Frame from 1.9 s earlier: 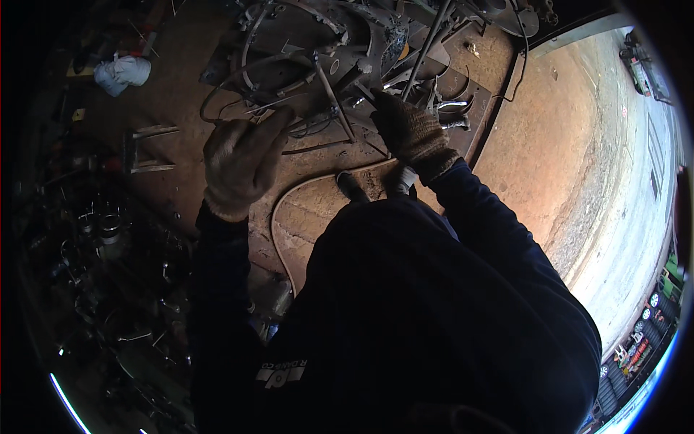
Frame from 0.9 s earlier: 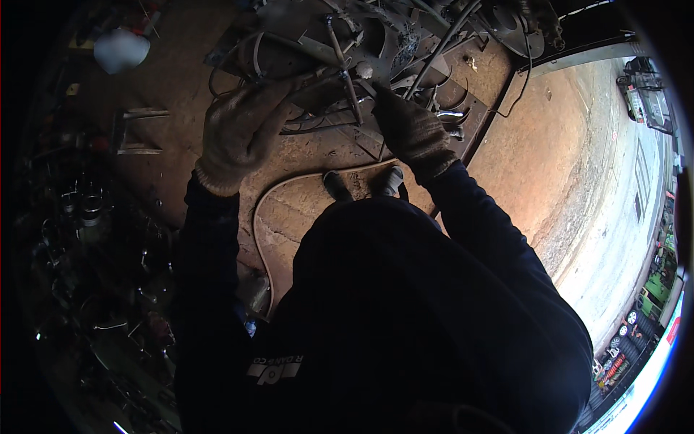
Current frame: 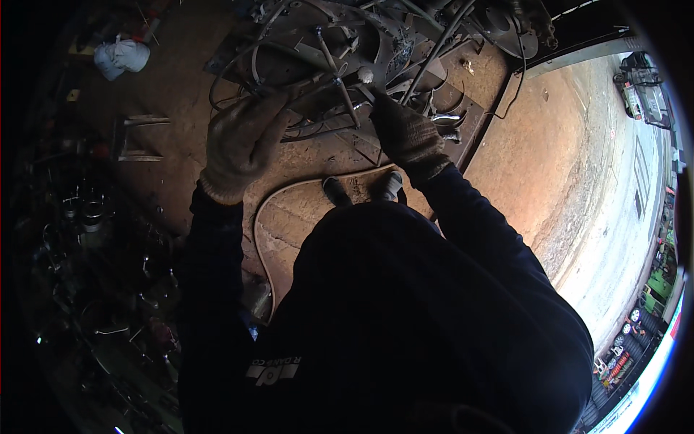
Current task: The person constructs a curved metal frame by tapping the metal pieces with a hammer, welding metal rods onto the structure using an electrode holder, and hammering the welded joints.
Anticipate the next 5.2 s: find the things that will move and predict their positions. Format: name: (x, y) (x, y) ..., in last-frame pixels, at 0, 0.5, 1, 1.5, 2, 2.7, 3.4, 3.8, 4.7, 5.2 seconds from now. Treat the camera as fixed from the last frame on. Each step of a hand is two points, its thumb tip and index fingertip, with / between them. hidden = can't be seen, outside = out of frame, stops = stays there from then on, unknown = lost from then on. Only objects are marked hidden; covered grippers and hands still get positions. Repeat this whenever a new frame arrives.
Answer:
curved metal rod frame: (314, 87) (310, 86) (306, 87) (306, 89) (293, 94) (377, 135) (322, 83) (301, 77) (299, 76) (301, 71)
metal hammer: (364, 89) (361, 90) (354, 93) (358, 90) (416, 121) (430, 120) (404, 115) (384, 105) (376, 101) (366, 102)
left hand: (284, 113)/(289, 89) (282, 112)/(287, 91) (283, 115)/(286, 91) (290, 122)/(287, 93) (290, 136)/(264, 99) (319, 128)/(366, 142) (303, 130)/(302, 86) (295, 125)/(266, 63) (288, 124)/(256, 61) (288, 120)/(263, 57)
right hand: (376, 119)/(377, 91) (376, 117)/(375, 92) (371, 118)/(369, 95) (371, 122)/(371, 100) (407, 153)/(414, 137) (414, 149)/(424, 131) (404, 146)/(408, 131) (386, 134)/(391, 112) (381, 128)/(385, 104) (373, 128)/(374, 102)

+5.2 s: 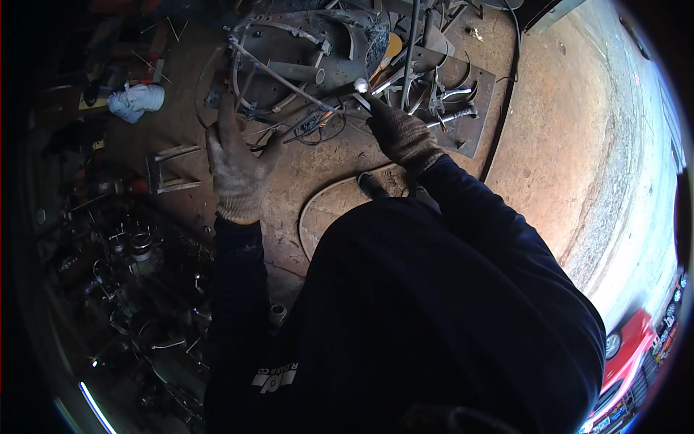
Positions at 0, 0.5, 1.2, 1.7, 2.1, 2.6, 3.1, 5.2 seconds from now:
curved metal rod frame: (273, 90) (271, 87) (268, 89) (269, 92) (268, 83) (257, 109) (259, 159) (215, 140)
metal hammer: (358, 98) (364, 93) (362, 93) (388, 86) (362, 91) (422, 88) (420, 91) (448, 105)
left hand: (279, 136)/(231, 91) (280, 130)/(224, 91) (276, 127)/(214, 91) (275, 137)/(218, 98) (273, 123)/(221, 82) (262, 148)/(223, 123) (241, 168)/(212, 186) (226, 157)/(100, 158)
right hand: (371, 122)/(367, 95) (376, 117)/(374, 87) (373, 121)/(370, 91) (390, 115)/(396, 87) (374, 117)/(371, 86) (419, 115)/(423, 98) (415, 124)/(421, 105) (434, 134)/(444, 113)

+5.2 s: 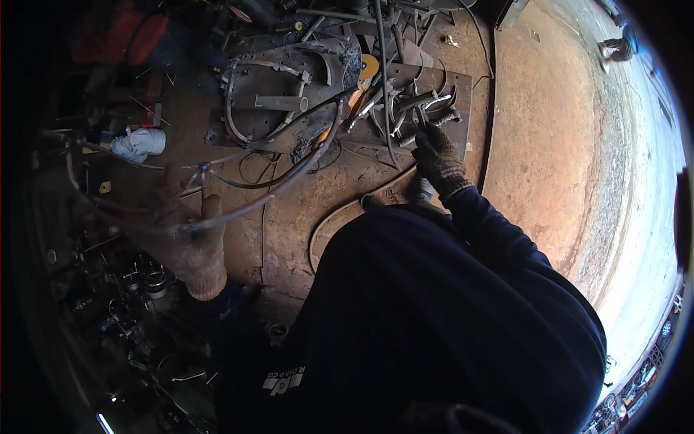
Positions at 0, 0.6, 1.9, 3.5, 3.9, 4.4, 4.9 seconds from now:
curved metal rod frame: (206, 174) (213, 164) hidden (285, 168) (292, 178) (297, 169) (294, 165)
metal hammer: (419, 113) (380, 96) (293, 85) (308, 90) stops
electrode holder with welding rod: hidden hidden hidden hidden hidden (509, 176) (451, 195)
left hand: (219, 189)/(114, 191) (193, 210)/(168, 193) unknown
right hand: (411, 143)/(418, 122) (384, 130)/(386, 110) (308, 87)/(311, 84) outside unknown

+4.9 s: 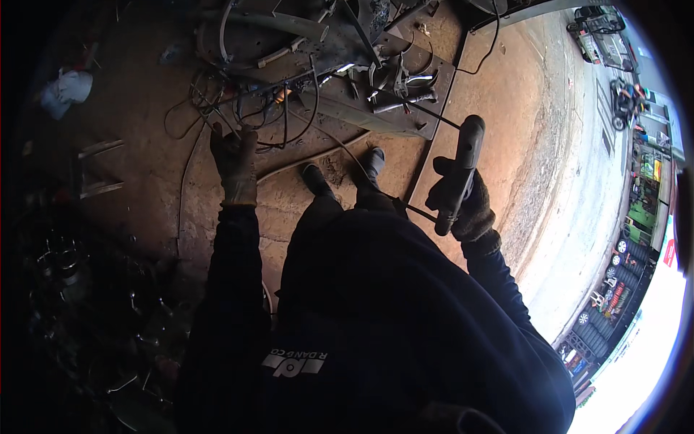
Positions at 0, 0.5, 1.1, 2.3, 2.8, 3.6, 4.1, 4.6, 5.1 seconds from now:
electrode holder with welding rod: (462, 168) (451, 161) (444, 158) (443, 158) (446, 150) (450, 154) (441, 149) (453, 153) (440, 151)
left hand: (252, 133)/(220, 125) (244, 138)/(212, 128) (230, 131)/(203, 115) (229, 130)/(194, 118) (230, 130)/(196, 117) (234, 132)/(203, 115) stops
right hand: (433, 197)/(442, 170) (435, 178)/(438, 156) (427, 179)/(433, 153) (428, 180)/(440, 159) (430, 177)/(436, 152) (433, 173)/(438, 148) (427, 174)/(433, 149) stops

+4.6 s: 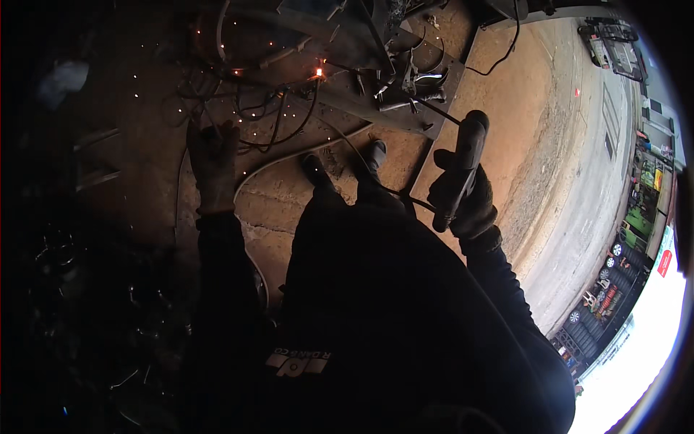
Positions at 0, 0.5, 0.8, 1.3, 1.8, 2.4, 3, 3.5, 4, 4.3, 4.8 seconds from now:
curved metal rod frame: (258, 109) (258, 108) (258, 108) (256, 113) (264, 116) stops
electrode holder with welding rod: (462, 166) (449, 163) (448, 161) (450, 162) (445, 162) (437, 155) (435, 155) (433, 155) (428, 154) stops
left hand: (231, 129)/(202, 109) (231, 130)/(204, 112) (234, 130)/(202, 112) (232, 129)/(203, 112) (247, 140)/(224, 127) (248, 141)/(227, 130) (240, 145)/(229, 139) (248, 145)/(231, 133) (249, 144)/(234, 134) stops
right hand: (437, 186)/(444, 159) (433, 187)/(440, 159) (432, 187)/(444, 164) (436, 181)/(444, 160) (430, 182)/(437, 159) (420, 180)/(431, 151) (423, 180)/(431, 155) (415, 181)/(429, 154) (412, 185)/(428, 155) (412, 182)/(428, 155) (415, 180)/(426, 155)

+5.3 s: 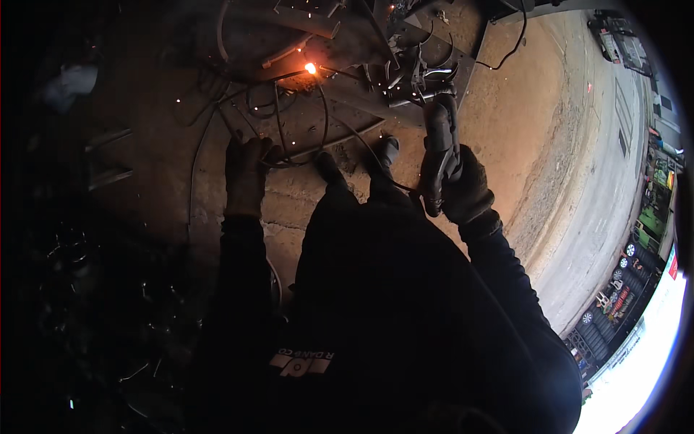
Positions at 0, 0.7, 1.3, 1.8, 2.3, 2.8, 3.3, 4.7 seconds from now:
electrode holder with welding rod: (439, 152) (427, 152) (427, 149) (421, 155) (466, 141) (410, 175) (398, 169) (422, 162)
left hand: (255, 142)/(243, 130) (256, 141)/(242, 132) (255, 141)/(240, 132) (254, 142)/(242, 132) (254, 142)/(243, 129) (254, 144)/(242, 140) stops
right hand: (423, 178)/(438, 150) (418, 177)/(432, 150) (418, 173)/(429, 146) (412, 177)/(419, 139) (440, 162)/(440, 140) (413, 196)/(419, 150) (408, 194)/(418, 142) (415, 181)/(419, 145)

